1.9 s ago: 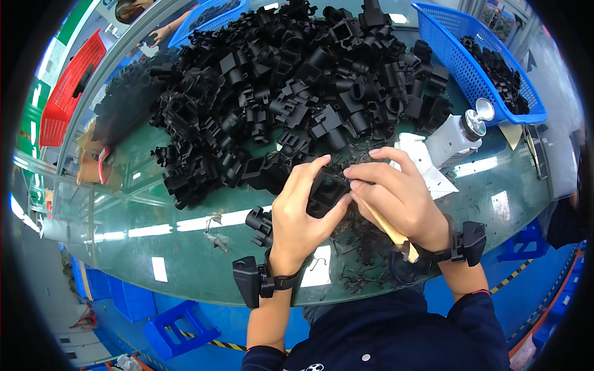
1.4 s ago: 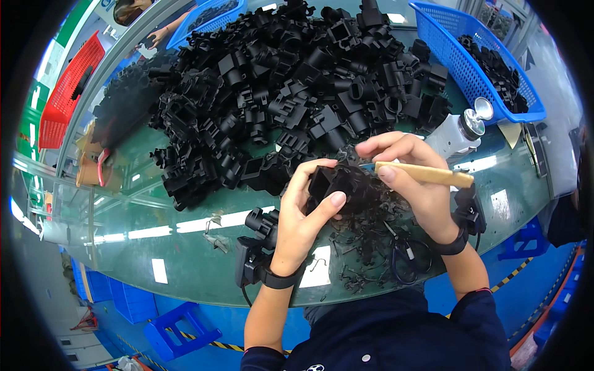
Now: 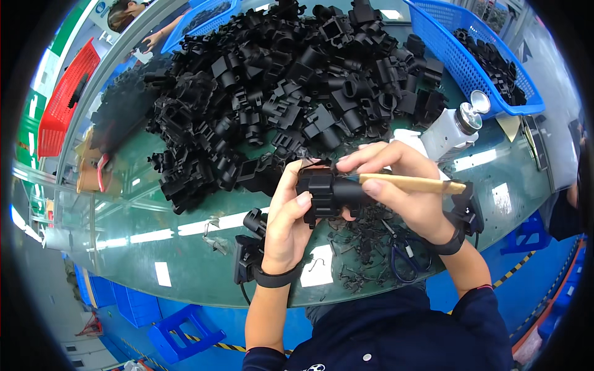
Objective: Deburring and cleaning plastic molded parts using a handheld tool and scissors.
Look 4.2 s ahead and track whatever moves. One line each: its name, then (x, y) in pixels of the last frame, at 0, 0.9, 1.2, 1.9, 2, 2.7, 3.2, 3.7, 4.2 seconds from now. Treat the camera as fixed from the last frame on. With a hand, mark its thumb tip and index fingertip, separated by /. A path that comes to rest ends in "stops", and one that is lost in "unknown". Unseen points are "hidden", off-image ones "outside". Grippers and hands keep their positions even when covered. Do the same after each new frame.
black molded plastic part: (329, 193) (344, 195) (327, 193) (321, 195) (322, 195) (308, 190) (306, 186) (318, 183) (312, 185)
deburring knife with tape-wrapped handle: (408, 183) (428, 166) (426, 167) (404, 196) (403, 202) (410, 199) (385, 216) (407, 182) (404, 172)
left hand: (307, 196)/(317, 163) (329, 201)/(329, 164) (302, 192)/(313, 155) (304, 206)/(302, 158) (306, 206)/(304, 158) (274, 184)/(289, 166) (280, 179)/(288, 166) (295, 183)/(306, 164) (290, 209)/(297, 158)
right hand: (366, 181)/(365, 173) (394, 141)/(400, 133) (381, 164)/(383, 154) (366, 204)/(366, 190) (364, 205)/(365, 193) (366, 197)/(369, 182) (351, 202)/(351, 190) (366, 171)/(367, 167) (367, 170)/(362, 163)

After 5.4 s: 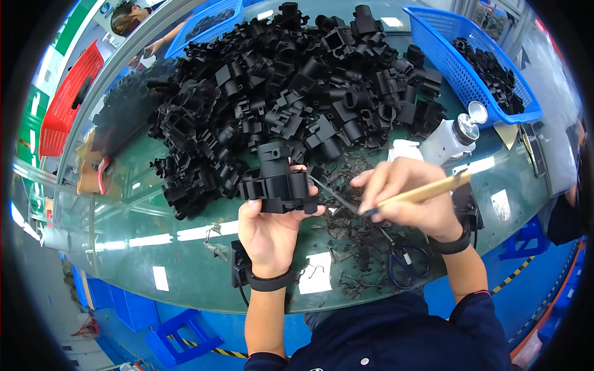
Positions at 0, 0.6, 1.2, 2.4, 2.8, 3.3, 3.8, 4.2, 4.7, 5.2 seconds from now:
black molded plastic part: (278, 183) (314, 195) (319, 200) (309, 195) (319, 198) (292, 191) (299, 192) (302, 190) (296, 187) (296, 187)
deburring knife with tape-wrapped handle: (420, 193) (399, 201) (400, 217) (403, 202) (395, 222) (414, 183) (403, 196) (394, 218) (387, 220) (381, 230)
left hand: (254, 199)/(286, 159) (295, 219)/(300, 166) (288, 212)/(316, 174) (329, 222)/(304, 169) (342, 223)/(311, 174) (285, 204)/(292, 173) (285, 201)/(298, 164) (301, 209)/(288, 157) (320, 199)/(275, 154) (324, 200)/(281, 156)
right hand: (387, 203)/(391, 195) (362, 205)/(362, 194) (361, 221)/(361, 210) (363, 205)/(363, 195) (358, 200)/(362, 197) (379, 185)/(380, 176) (364, 195)/(364, 179) (358, 217)/(360, 201) (352, 207)/(357, 200) (352, 208)/(354, 199)

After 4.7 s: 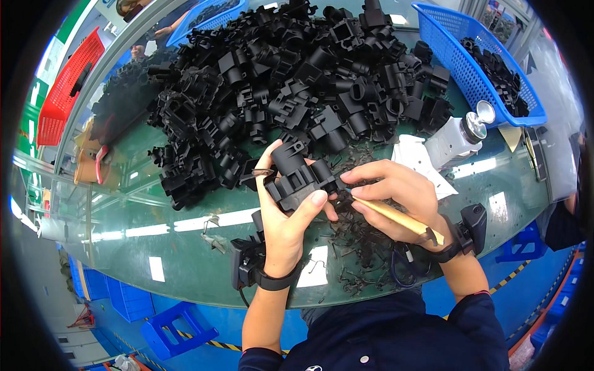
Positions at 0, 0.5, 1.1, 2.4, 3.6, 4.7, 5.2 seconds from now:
black molded plastic part: (301, 178) (301, 178) (324, 178) (346, 203) (358, 206) (363, 206) (365, 206)
deburring knife with tape-wrapped handle: (394, 216) (386, 226) (421, 177) (429, 270) (456, 261) (456, 267) (455, 267)
scissors with dark blue handles: (402, 256) (402, 256) (402, 256) (402, 256) (416, 240) stops
left hand: (325, 192)/(279, 143) (329, 193)/(285, 145) (350, 200)/(296, 140) (332, 199)/(346, 172) (368, 221)/(357, 172) (371, 229)/(363, 176) (373, 229)/(363, 178)
right hand: (358, 201)/(364, 194) (357, 202)/(360, 193) (384, 162)/(389, 154) (412, 275)/(421, 262) (421, 262)/(432, 233) stops

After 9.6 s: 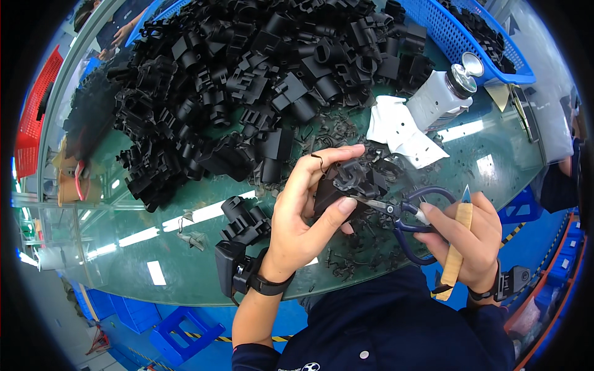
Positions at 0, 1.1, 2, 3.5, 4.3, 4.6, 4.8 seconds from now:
deburring knife with tape-wrapped handle: (457, 245) (458, 239) (415, 205) (429, 224) (450, 234) stops
left hand: (353, 198)/(344, 152) (359, 204)/(350, 155) (358, 202)/(344, 156) (338, 198)/(330, 149) (345, 203)/(338, 150) unknown
right hand: (421, 240)/(430, 207) (420, 232)/(429, 201) (372, 199)/(373, 174) (418, 227)/(422, 213) (418, 233)/(418, 201) stops

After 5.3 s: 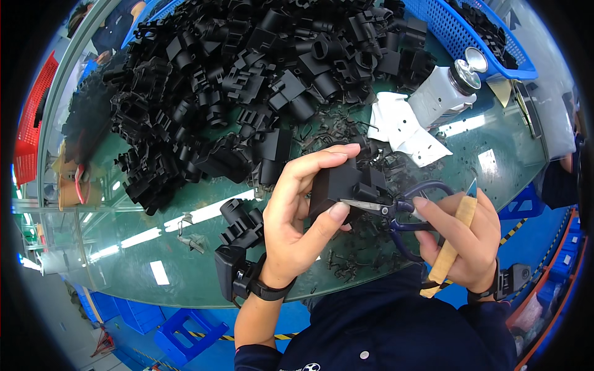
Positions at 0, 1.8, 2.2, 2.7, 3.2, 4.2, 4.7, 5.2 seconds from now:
black molded plastic part: (345, 189) (351, 190) (355, 193) (331, 186) (304, 181) (316, 195) (319, 196) (325, 195)
deburring knife with tape-wrapped handle: (453, 240) (457, 243) (467, 234) (443, 181) (376, 162) (393, 196) (395, 198) (425, 115)
scissors with dark blue handles: (401, 214) (402, 216) (424, 202) (403, 197) stops
left hand: (346, 205)/(337, 152) (352, 209)/(344, 157) (362, 213)/(353, 162) (291, 191)/(316, 149) (248, 171)/(293, 141) (291, 170)/(318, 166) (295, 169)/(319, 168) (283, 170)/(318, 166)
right hand: (424, 233)/(420, 201) (423, 237)/(424, 205) (431, 219)/(440, 186) (391, 173)/(395, 154) (331, 191)/(324, 147) (341, 179)/(342, 169) (344, 178)/(343, 170) (382, 120)/(382, 115)

